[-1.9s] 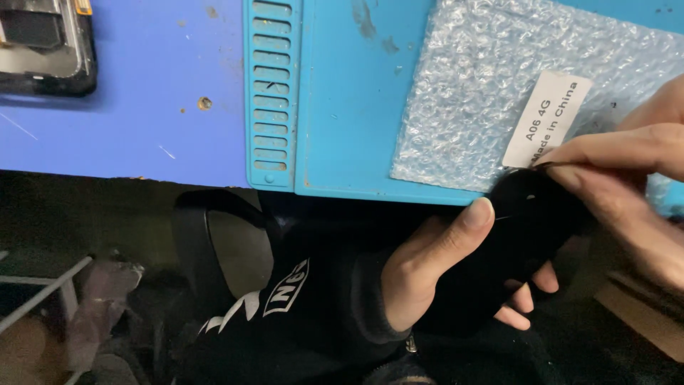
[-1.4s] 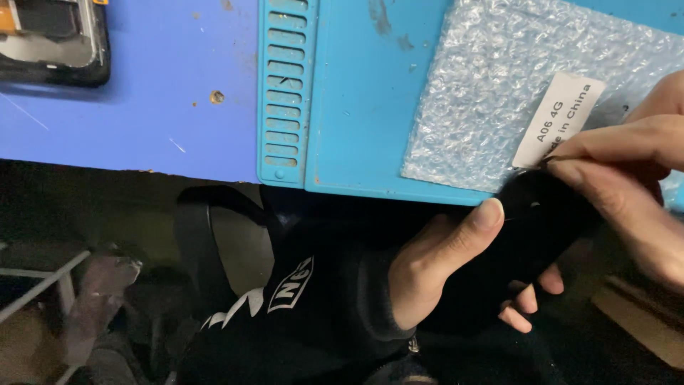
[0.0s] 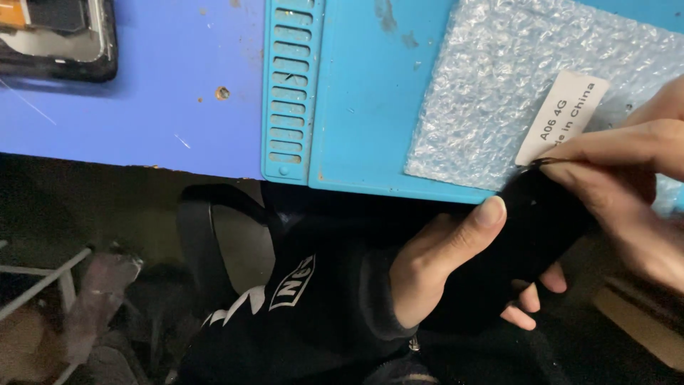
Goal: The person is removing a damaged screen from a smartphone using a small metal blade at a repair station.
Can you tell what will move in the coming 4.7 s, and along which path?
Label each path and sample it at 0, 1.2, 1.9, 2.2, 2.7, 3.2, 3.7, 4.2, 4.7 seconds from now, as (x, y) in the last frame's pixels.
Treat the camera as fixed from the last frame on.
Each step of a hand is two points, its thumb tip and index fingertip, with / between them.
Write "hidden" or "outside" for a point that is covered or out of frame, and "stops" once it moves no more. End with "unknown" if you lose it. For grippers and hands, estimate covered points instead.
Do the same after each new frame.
black smartphone: (513, 257) (516, 257) (520, 275) (523, 269) (524, 267) (527, 269) (527, 268) (532, 276) (549, 275)
small thin metal blade: (540, 161) (535, 159) (552, 182) (557, 176) (553, 169) (563, 178) (556, 178) (567, 188) (566, 183)
left hand: (492, 198)/(552, 247) (495, 199)/(549, 253) (501, 210)/(559, 264) (499, 203)/(566, 264) (507, 201)/(568, 260) (510, 206)/(559, 270) (514, 207)/(561, 263) (521, 207)/(576, 275) (514, 202)/(582, 287)
right hand: (570, 168)/(547, 161) (578, 171)/(563, 155) (591, 188)/(562, 177) (585, 192)/(564, 181) (575, 187)/(568, 165) (584, 187)/(558, 192) (583, 187)/(577, 168) (598, 192)/(579, 186) (589, 194)/(579, 179)

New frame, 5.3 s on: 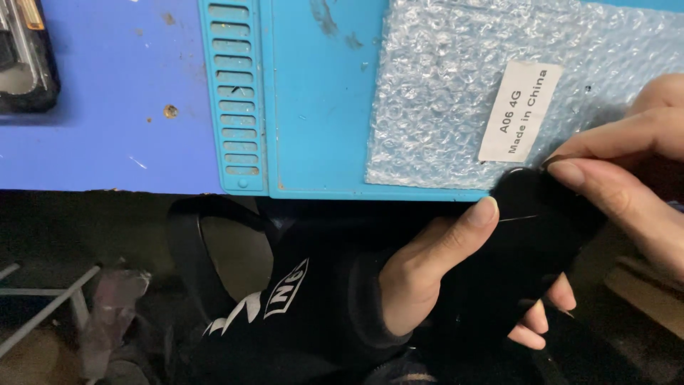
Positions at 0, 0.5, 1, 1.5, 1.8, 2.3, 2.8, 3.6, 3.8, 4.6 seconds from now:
small thin metal blade: (546, 164) (545, 168) (528, 163) (559, 176) (551, 174) (542, 169) (532, 165) (540, 167) (528, 165) (552, 175)
left hand: (477, 191)/(555, 259) (483, 191)/(546, 257) (484, 192)/(545, 264) (488, 193)/(555, 266) (490, 195)/(551, 263) (480, 187)/(546, 255) (477, 190)/(548, 254) (477, 187)/(540, 255) (478, 188)/(546, 251) (476, 187)/(540, 251)
right hand: (569, 174)/(568, 163) (570, 174)/(566, 164) (546, 173)/(549, 153) (570, 178)/(574, 167) (569, 182)/(570, 170) (556, 184)/(558, 168) (550, 176)/(553, 161) (551, 179)/(554, 163) (547, 177)/(551, 160) (571, 191)/(567, 178)

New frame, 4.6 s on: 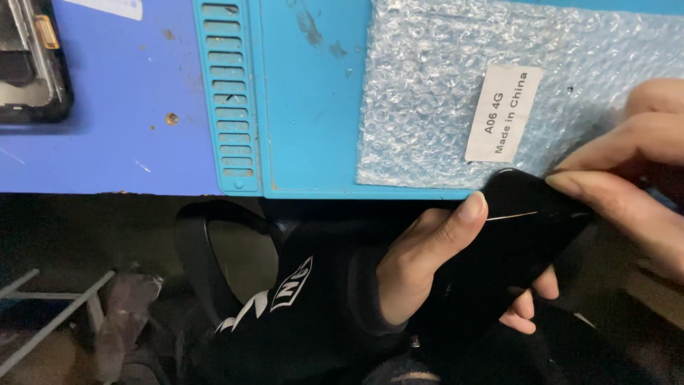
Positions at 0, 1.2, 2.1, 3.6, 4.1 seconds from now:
black smartphone: (500, 257) (496, 259) (495, 257) (508, 285) hidden
small thin metal blade: (547, 175) (550, 174) (549, 175) (612, 146) hidden
left hand: (468, 189)/(534, 251) (470, 189)/(538, 255) (469, 191)/(533, 265) (438, 216)/(539, 298) unknown
right hand: (567, 191)/(562, 178) (566, 185)/(569, 173) (565, 188)/(572, 173) (630, 153)/(616, 146) outside

